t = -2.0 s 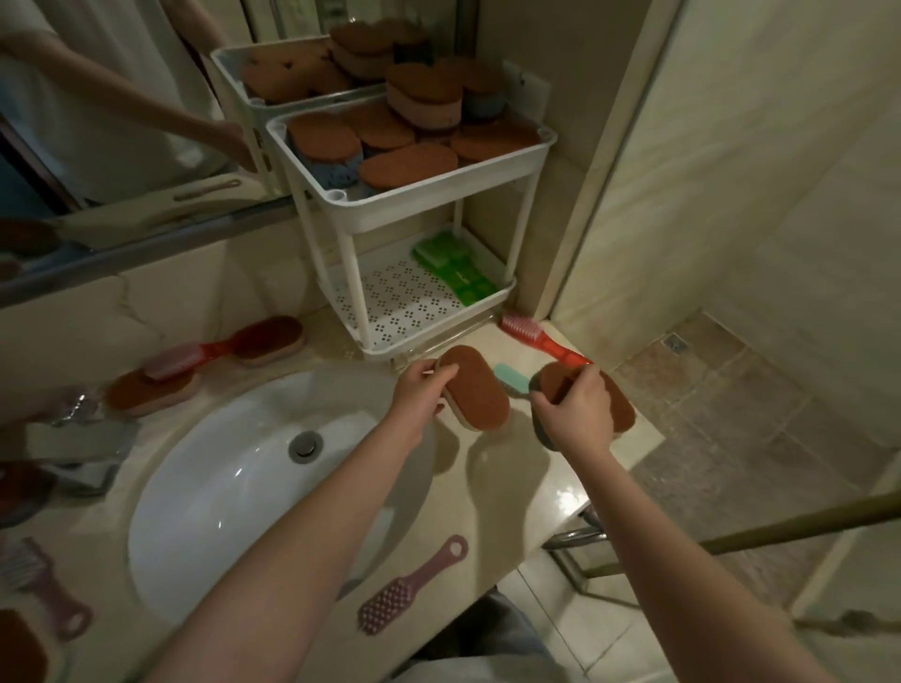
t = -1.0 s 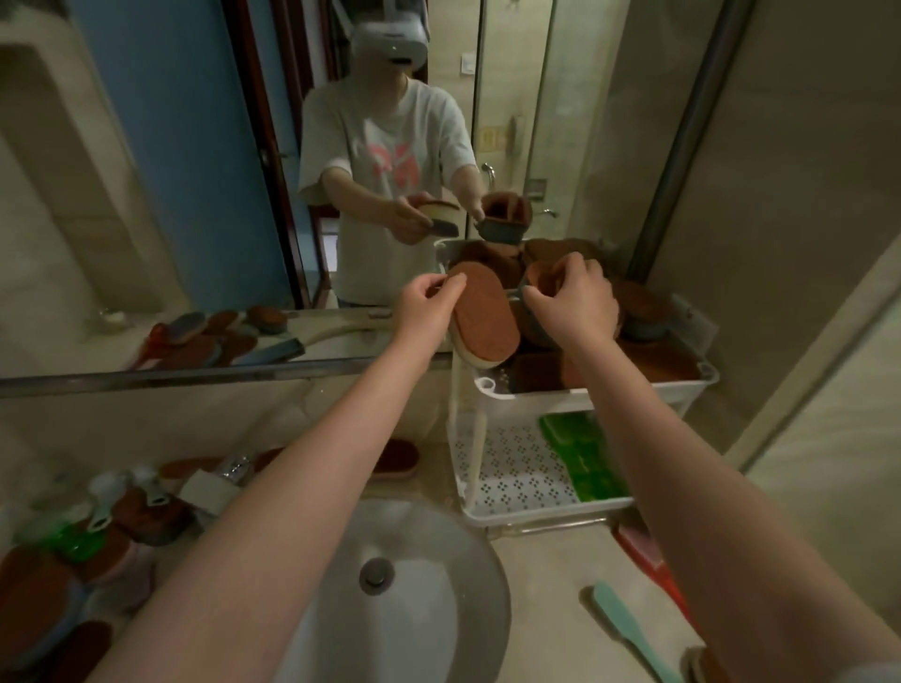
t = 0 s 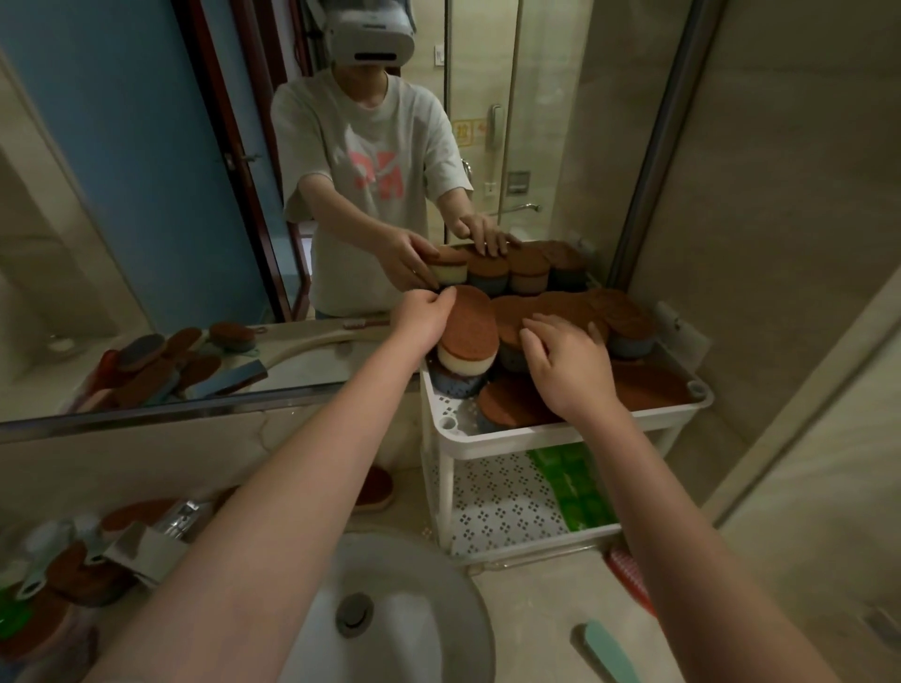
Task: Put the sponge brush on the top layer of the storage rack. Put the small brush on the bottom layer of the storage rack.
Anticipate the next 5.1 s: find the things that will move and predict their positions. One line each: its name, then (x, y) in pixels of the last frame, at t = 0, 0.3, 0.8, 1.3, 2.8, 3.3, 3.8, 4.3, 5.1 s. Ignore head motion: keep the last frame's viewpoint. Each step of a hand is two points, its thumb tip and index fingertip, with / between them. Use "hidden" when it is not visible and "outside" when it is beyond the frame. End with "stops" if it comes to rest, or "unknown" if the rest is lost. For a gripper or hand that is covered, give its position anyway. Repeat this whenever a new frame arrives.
small mint green brush: (612, 656) (612, 656) (612, 656) (612, 656) (411, 673) outside outside (332, 665) (390, 525)
small purple brush: outside outside outside outside outside outside outside (453, 672) (471, 501)
left hand: (453, 285)/(456, 320) (444, 293)/(439, 315) (444, 304)/(429, 310) (426, 486)/(427, 484) outside outside outside (344, 675)/outside (394, 535)/(402, 543)
right hand: (526, 328)/(522, 318) (517, 337)/(523, 316) (509, 339)/(521, 313) (540, 468)/(543, 461) (413, 636)/(414, 606) outside outside (425, 631)/(439, 633) (474, 507)/(462, 493)

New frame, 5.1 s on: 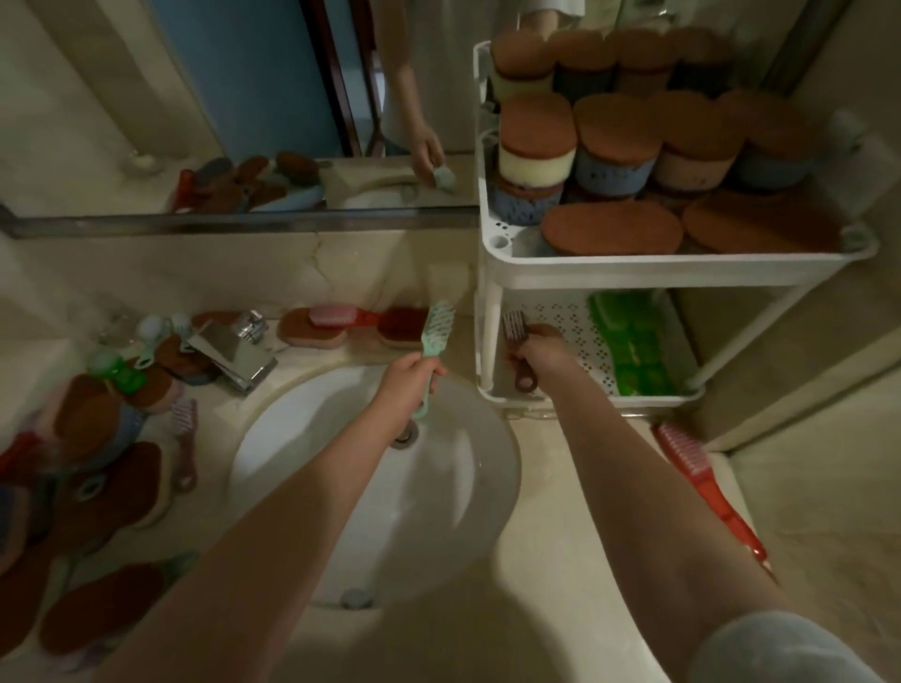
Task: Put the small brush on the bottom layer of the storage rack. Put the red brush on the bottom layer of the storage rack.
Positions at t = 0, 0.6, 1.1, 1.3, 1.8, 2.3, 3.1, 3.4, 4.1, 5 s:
small mint green brush: (431, 353) (432, 373) (536, 409) (568, 380) (544, 350) (519, 353) stops
small purple brush: (520, 349) (502, 349) stops
red handled brush: (708, 487) (708, 487) (708, 487) (708, 487) (708, 487) (708, 487) (706, 482) (683, 489) (626, 441) (596, 476)
yellow sponge brush with brown top: (753, 609) (753, 609) (753, 609) (753, 609) (753, 609) (753, 609) (753, 609) (753, 609) (753, 609) (694, 565)
left hand: (435, 366)/(442, 373) (432, 382)/(452, 386) (555, 418)/(556, 424) (593, 383)/(588, 389) (491, 370)/(489, 381) (486, 363)/(475, 363) (569, 428)/(567, 436) (559, 430)/(559, 438) (613, 479)/(612, 479) (590, 511)/(587, 505)
right hand: (522, 356)/(511, 342) (515, 344)/(505, 338) (576, 404)/(571, 406) (582, 427)/(568, 426) (544, 362)/(546, 370) (531, 354)/(525, 357) (669, 455)/(705, 456) (629, 457)/(667, 450) (642, 402)/(652, 394) (675, 573)/(699, 530)

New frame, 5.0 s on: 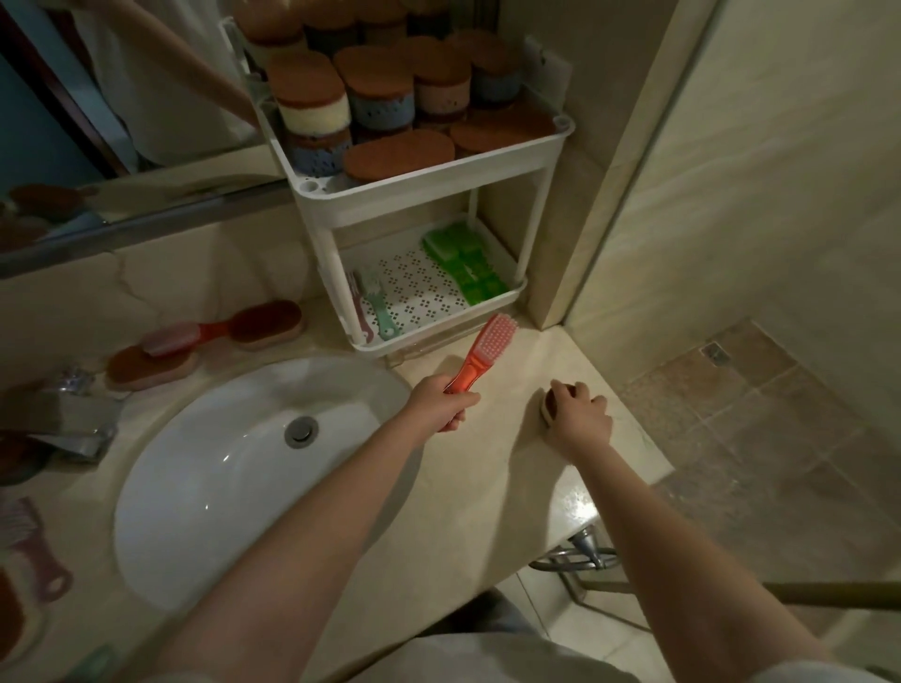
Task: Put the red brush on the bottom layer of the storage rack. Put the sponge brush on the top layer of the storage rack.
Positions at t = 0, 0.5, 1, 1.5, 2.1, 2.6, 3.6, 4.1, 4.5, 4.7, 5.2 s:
red handled brush: (472, 369) (424, 246) (331, 48) (362, 76) (409, 154) (437, 318) (441, 279) (430, 274) stops
yellow sponge brush with brown top: (563, 407) (516, 230) (483, 27) (491, 102) (493, 103) (505, 104) stops
left hand: (477, 397)/(474, 394) (442, 298)/(436, 303) (377, 150)/(373, 161) (387, 163)/(387, 176) (410, 208)/(422, 229) (435, 341)/(448, 353) (375, 323)/(358, 335) (370, 321)/(350, 324) (365, 334)/(348, 339) (312, 362)/(302, 365) (176, 344)/(178, 346)
right hand: (553, 418)/(558, 381) (500, 228)/(546, 187) (483, 96)/outside (507, 124)/(453, 92) (507, 124)/(488, 86) (487, 337)/(479, 336) (453, 296)/(460, 303) (463, 293)/(469, 299) (414, 300)/(429, 311) (346, 344)/(358, 355) (247, 333)/(255, 313)

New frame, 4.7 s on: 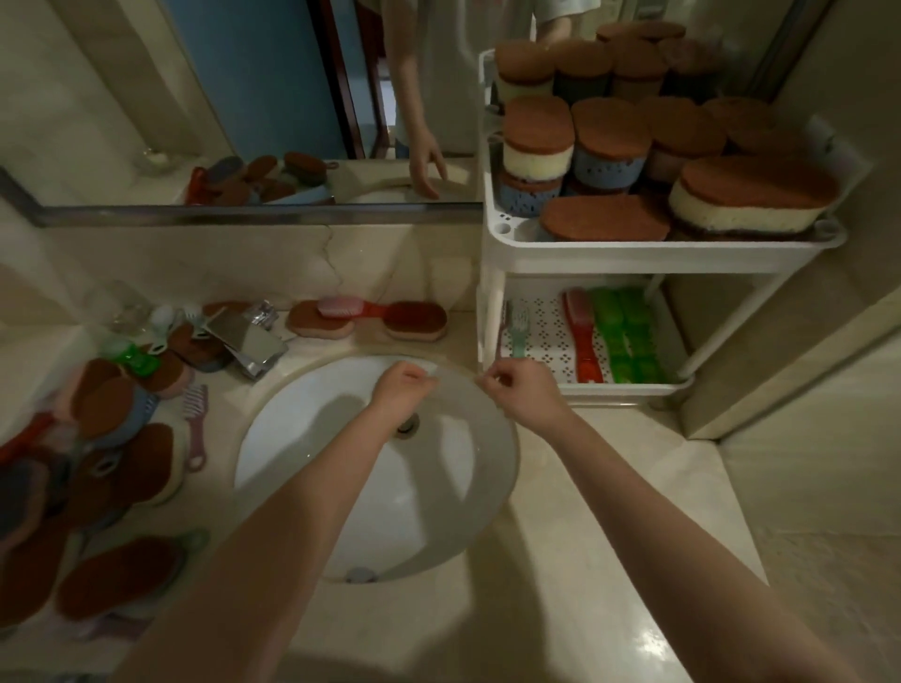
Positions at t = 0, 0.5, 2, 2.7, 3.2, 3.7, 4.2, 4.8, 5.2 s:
red handled brush: (365, 307) (365, 307) (333, 307) (322, 237) (443, 183) (467, 194) (466, 208) (499, 371) (548, 387)
pink sponge brush with brown top: (415, 320) (415, 320) (411, 320) (367, 206) (553, 137) (596, 197) (601, 200) (619, 197) (619, 197)
left hand: (439, 377)/(429, 375) (342, 317)/(343, 320) (334, 305)/(340, 314) (311, 234)/(331, 245) (439, 168)/(455, 197) (477, 180)/(495, 204) (476, 200)/(491, 226) (509, 394)/(511, 403) (565, 402)/(562, 414)
right hand: (476, 375)/(482, 389) (397, 326)/(410, 310) (404, 334)/(409, 306) (338, 220)/(377, 200) (529, 162)/(550, 85) (589, 218)/(578, 162) (604, 218)/(599, 178) (555, 371)/(553, 389) (572, 445)/(561, 465)

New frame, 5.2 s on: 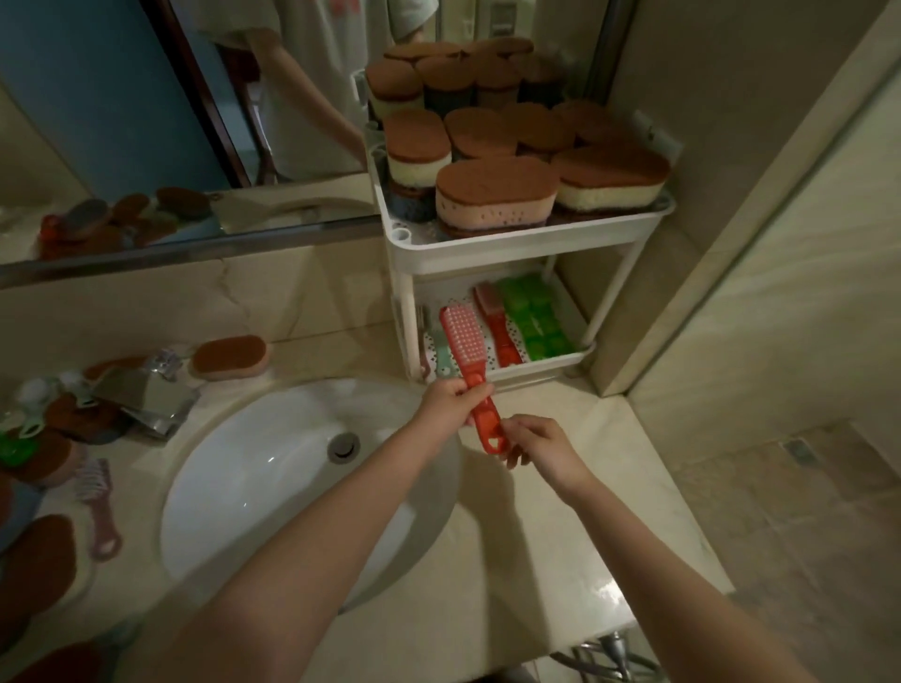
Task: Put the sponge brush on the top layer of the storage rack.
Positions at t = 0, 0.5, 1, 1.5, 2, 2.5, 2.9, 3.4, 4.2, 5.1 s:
red handled brush: (474, 377) (514, 330) (556, 314) (544, 315) stops
blue sponge brush with brown top: outside outside outside outside outside outside outside outside (34, 556) (353, 385)
small mint green brush: hidden hidden hidden hidden (117, 637) (117, 637) (107, 637) (95, 638) (187, 510) (484, 345)
left hand: (491, 386)/(490, 398) (529, 326)/(533, 342) (518, 357)/(520, 366) (503, 363)/(504, 369) (358, 415)/(370, 419) (34, 591)/(43, 586) outside/(29, 653) outside (72, 560)/(30, 548) (371, 395)/(339, 377)
right hand: (504, 424)/(498, 445) (546, 378)/(539, 385) (572, 338)/(572, 345) (568, 342)/(570, 346) (407, 395)/(409, 401) (130, 538)/(131, 539) (96, 646)/(107, 613) (99, 632)/(103, 600) (222, 533)/(226, 534) (491, 381)/(493, 375)

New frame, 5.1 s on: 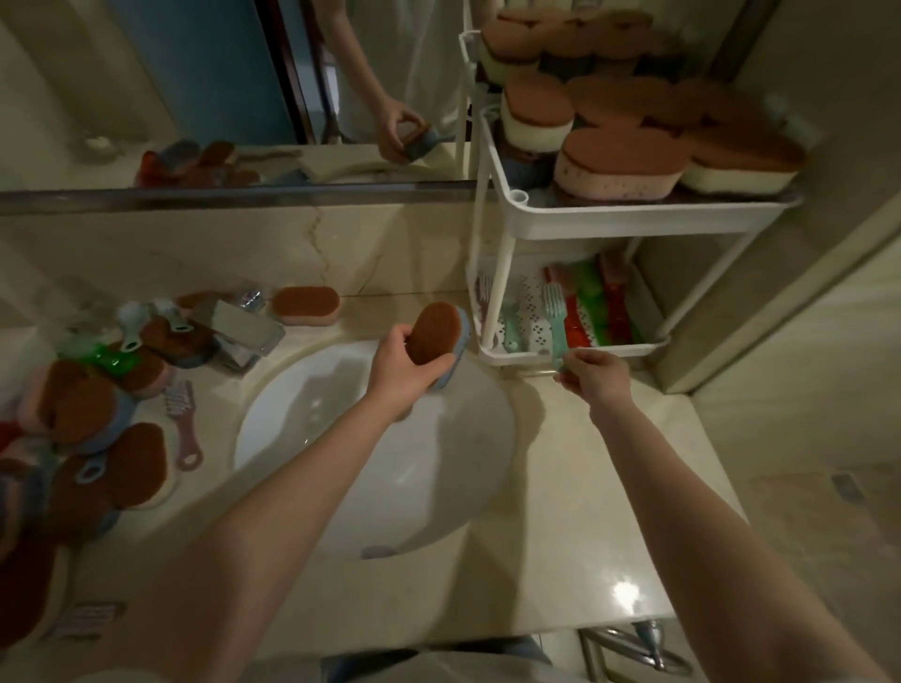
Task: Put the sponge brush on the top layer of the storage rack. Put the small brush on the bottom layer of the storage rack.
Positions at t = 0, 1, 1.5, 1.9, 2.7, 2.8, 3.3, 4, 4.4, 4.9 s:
blue sponge brush with brown top: (436, 342) (435, 332) (463, 257) (608, 103) (810, 31) (798, 30) (783, 44) (728, 51) hidden hidden
small mint green brush: (558, 324) (530, 318) (530, 318) (530, 318) (530, 318) (530, 318) (530, 318) hidden hidden hidden
left hand: (452, 354)/(421, 334) (447, 347)/(418, 320) (463, 266)/(453, 232) (597, 101)/(549, 60) (681, 121)/(661, 109) (681, 119)/(662, 108) (684, 104)/(663, 91) (272, 215)/(275, 209) (14, 445)/(19, 443) (17, 593)/outside
right hand: (564, 359)/(566, 354) (538, 309)/(539, 306) (520, 231)/(509, 197) (630, 149)/(682, 91) (762, 72)/(822, 51) (750, 73)/(810, 51) (725, 92)/(783, 63) (318, 226)/(333, 212) (120, 412)/(140, 395) (138, 620)/(150, 582)

